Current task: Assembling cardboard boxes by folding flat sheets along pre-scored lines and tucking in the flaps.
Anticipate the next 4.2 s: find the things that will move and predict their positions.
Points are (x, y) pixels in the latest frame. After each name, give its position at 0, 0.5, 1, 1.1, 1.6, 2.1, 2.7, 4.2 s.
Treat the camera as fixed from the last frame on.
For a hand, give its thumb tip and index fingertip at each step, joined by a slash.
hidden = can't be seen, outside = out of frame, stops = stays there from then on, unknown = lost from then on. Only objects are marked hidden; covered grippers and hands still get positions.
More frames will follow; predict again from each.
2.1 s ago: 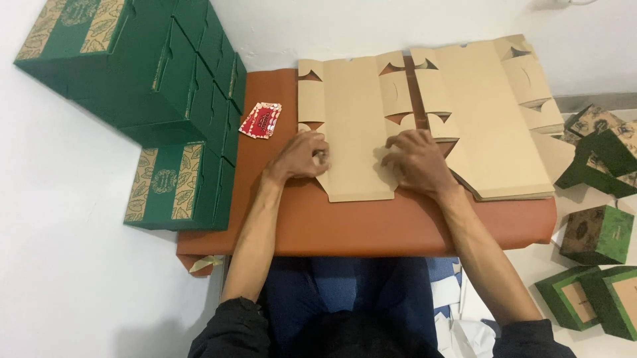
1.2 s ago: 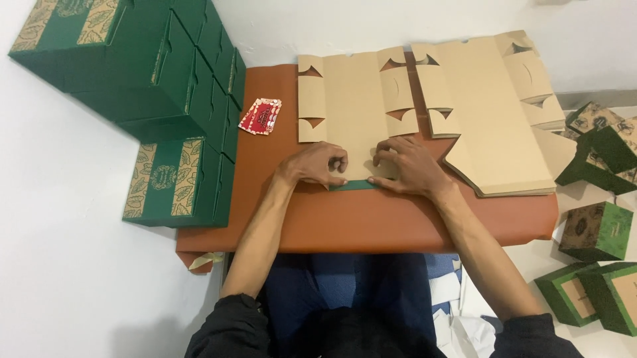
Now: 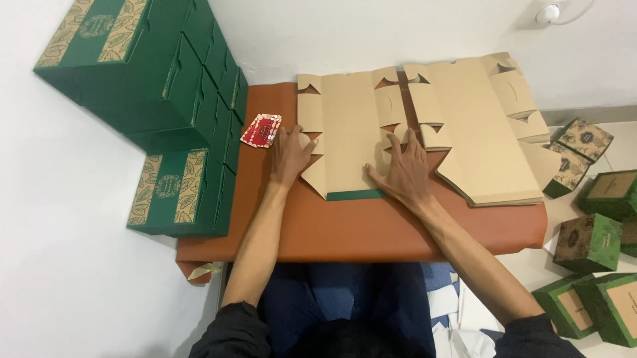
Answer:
left hand: (316, 144)/(303, 130) (321, 140)/(308, 114) (333, 159)/(338, 141) (337, 161)/(340, 149) (331, 149)/(338, 126) (320, 151)/(319, 146) (339, 194)/(342, 189) (320, 140)/(298, 107)
right hand: (366, 165)/(387, 133) (367, 168)/(367, 147) (374, 152)/(366, 148) (373, 151)/(367, 147) (371, 148)/(363, 132) (389, 146)/(380, 139) (379, 153)/(378, 153) (369, 138)/(374, 128)

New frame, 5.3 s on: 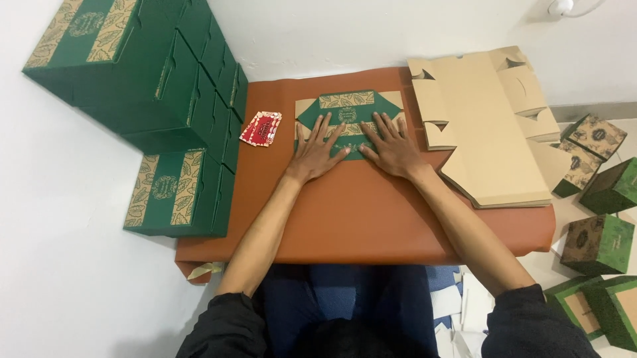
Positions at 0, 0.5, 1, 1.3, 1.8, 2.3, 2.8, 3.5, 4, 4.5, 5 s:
green and tan cardboard box blank: (349, 125) (347, 125) (347, 126) (348, 127) (348, 133) (348, 143) (350, 144) (350, 141) (354, 142) (343, 139) (351, 136)
left hand: (347, 149)/(343, 124) (346, 148)/(341, 124) (334, 140)/(311, 101) (327, 136)/(295, 86) (311, 148)/(324, 140) (310, 154)/(331, 157) (337, 161)/(341, 153) (346, 162)/(344, 151) (340, 168)/(341, 143) (341, 156)/(325, 139) (328, 152)/(336, 129)
right hand: (361, 147)/(361, 124) (363, 144)/(362, 123) (368, 140)/(373, 112) (368, 142)/(389, 96) (389, 145)/(389, 135) (395, 159)/(369, 152) (387, 175)/(366, 156) (359, 150)/(356, 141) (355, 160)/(356, 151) (362, 146)/(362, 136) (357, 162)/(358, 159)

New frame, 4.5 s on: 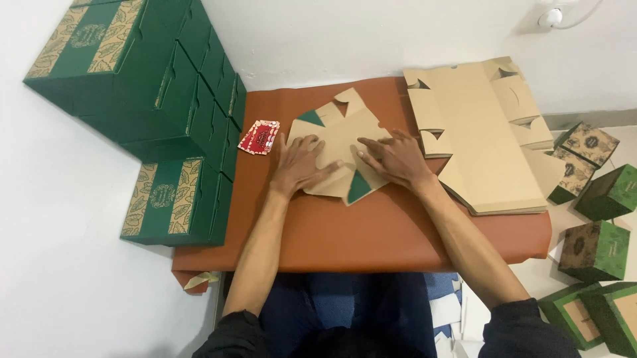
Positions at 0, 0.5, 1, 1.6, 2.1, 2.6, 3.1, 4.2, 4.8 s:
green and tan cardboard box blank: (343, 145) (352, 143) (350, 138) (349, 135) (352, 132) (350, 131) (353, 132) (345, 142) (346, 141)
left hand: (342, 163)/(325, 145) (329, 158)/(336, 136) (321, 130)/(327, 114) (338, 187)/(339, 161) (338, 148)/(340, 141) (342, 158)/(346, 135) (346, 162)/(344, 141) (327, 180)/(339, 178) (314, 158)/(308, 164)
right hand: (363, 152)/(362, 143) (358, 169)/(359, 165) (357, 176)/(357, 160) (365, 185)/(365, 160) (371, 146)/(367, 140) (355, 160)/(352, 137) (367, 157)/(367, 138) (368, 161)/(352, 157) (349, 176)/(349, 175)

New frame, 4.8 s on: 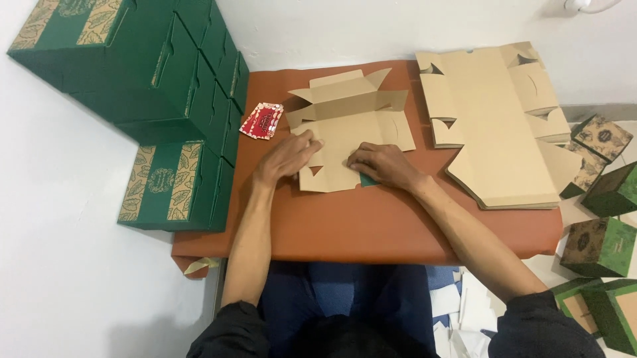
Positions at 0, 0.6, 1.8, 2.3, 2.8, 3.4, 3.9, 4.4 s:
green and tan cardboard box blank: (350, 129) (351, 128) (351, 131) (347, 126) (347, 121) (343, 116) (342, 119) (344, 127)
left hand: (317, 147)/(310, 153) (347, 158)/(346, 161) (331, 190)/(339, 174) (349, 189)/(350, 167) (345, 152)/(347, 151) (329, 146)/(335, 146) (342, 167)/(347, 159) (357, 202)/(360, 185)
right hand: (353, 165)/(353, 164) (362, 159)/(359, 158) (386, 144)/(386, 159) (393, 137)/(384, 143) (403, 131)/(390, 110) (395, 130)/(392, 117) (388, 135)/(387, 113) (387, 130)/(387, 111)

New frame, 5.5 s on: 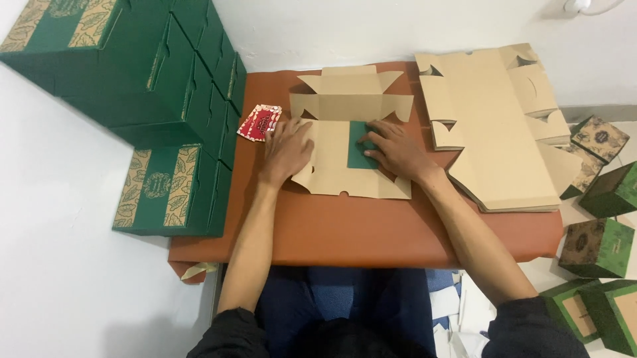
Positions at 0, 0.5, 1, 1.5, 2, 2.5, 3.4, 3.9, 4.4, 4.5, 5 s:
green and tan cardboard box blank: (349, 134) (351, 135) (350, 135) (349, 134) (349, 134) (347, 135) (368, 117) (381, 114) (386, 108) (387, 110) (394, 111)
left hand: (311, 145)/(312, 126) (325, 147)/(315, 120) (309, 126)/(304, 109) (326, 138)/(332, 136) (328, 157)/(333, 140) (317, 160)/(311, 145) (309, 145)/(307, 118) (303, 150)/(315, 124) (339, 164)/(341, 161) (342, 152)/(340, 151) (347, 146)/(346, 136)
right hand: (366, 151)/(365, 143) (367, 152)/(362, 143) (369, 152)/(360, 144) (369, 151)/(358, 145) (372, 149)/(362, 142) (386, 123)/(393, 94) (414, 111)/(428, 99) (396, 144)/(381, 121) (375, 140)/(369, 136) (373, 140)/(367, 136) (366, 148)/(362, 138)

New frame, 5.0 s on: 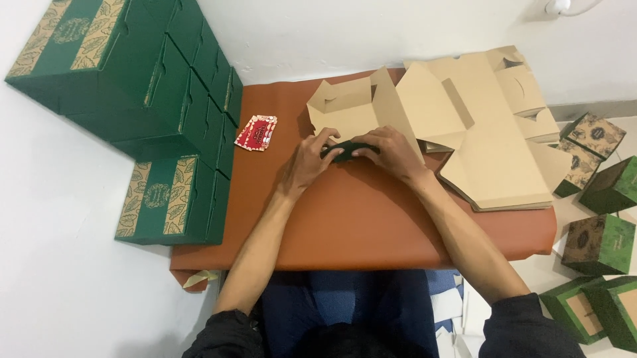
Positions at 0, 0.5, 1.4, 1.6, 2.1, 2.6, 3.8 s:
right hand: (359, 151)/(354, 142) (359, 149)/(354, 138) (420, 157)/(381, 135) (407, 156)/(383, 140) (370, 143)/(371, 139) (369, 145)/(369, 139) (355, 145)/(362, 146)

